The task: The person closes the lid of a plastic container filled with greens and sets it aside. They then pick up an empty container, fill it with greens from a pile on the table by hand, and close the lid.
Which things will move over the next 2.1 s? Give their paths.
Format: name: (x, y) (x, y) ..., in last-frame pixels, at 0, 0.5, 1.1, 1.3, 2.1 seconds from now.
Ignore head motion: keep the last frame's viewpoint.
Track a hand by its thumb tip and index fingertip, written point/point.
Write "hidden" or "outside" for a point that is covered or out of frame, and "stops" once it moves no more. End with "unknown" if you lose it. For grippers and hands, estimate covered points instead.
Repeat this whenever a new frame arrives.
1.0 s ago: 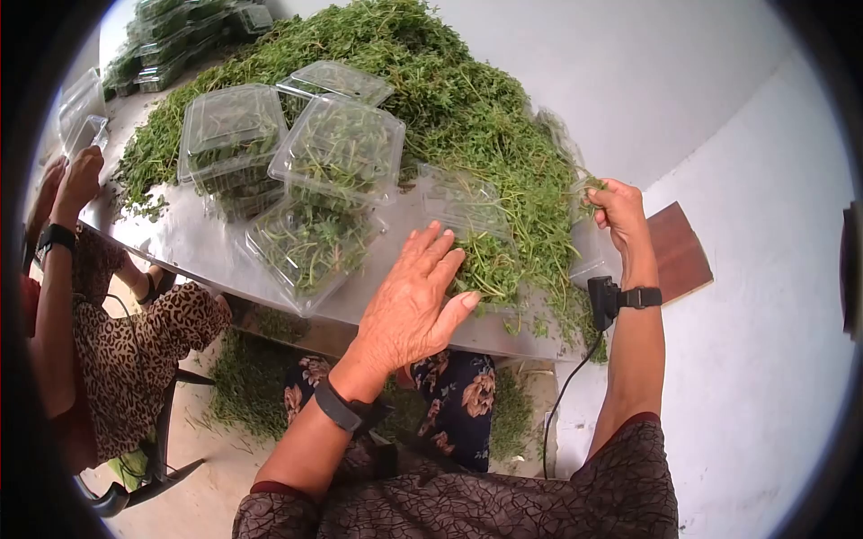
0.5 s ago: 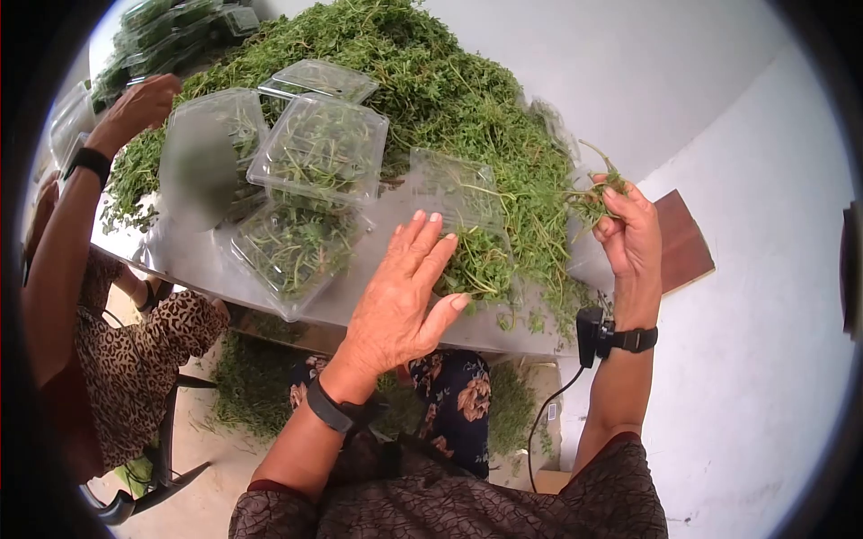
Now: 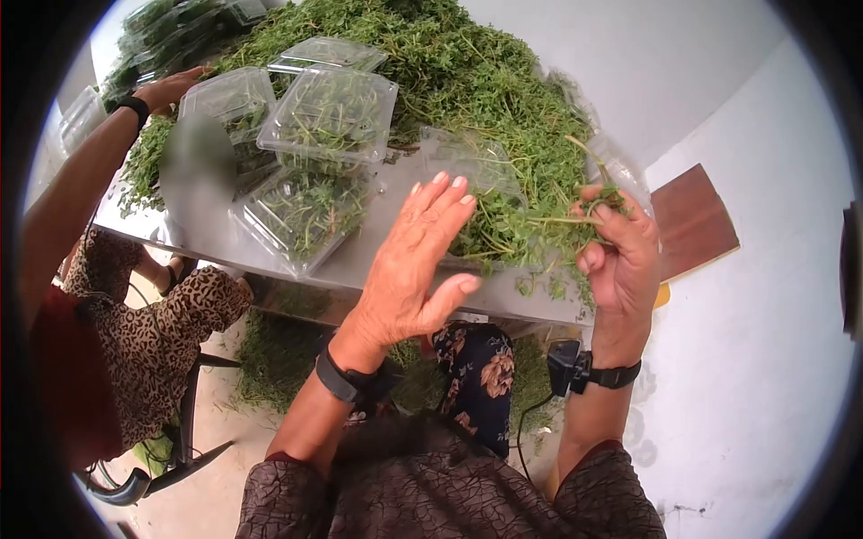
small bunch of green sprigs: (593, 213) (524, 313) (452, 359) (428, 370) (431, 384)
left hand: (478, 277)/(470, 197) (510, 358)/(506, 278) (452, 344)/(453, 332) (424, 359)/(431, 356) (429, 383)/(436, 387)
right hand: (600, 205)/(585, 188) (537, 302)/(524, 276) (457, 351)/(451, 333) (428, 358)/(423, 351) (431, 372)/(426, 367)

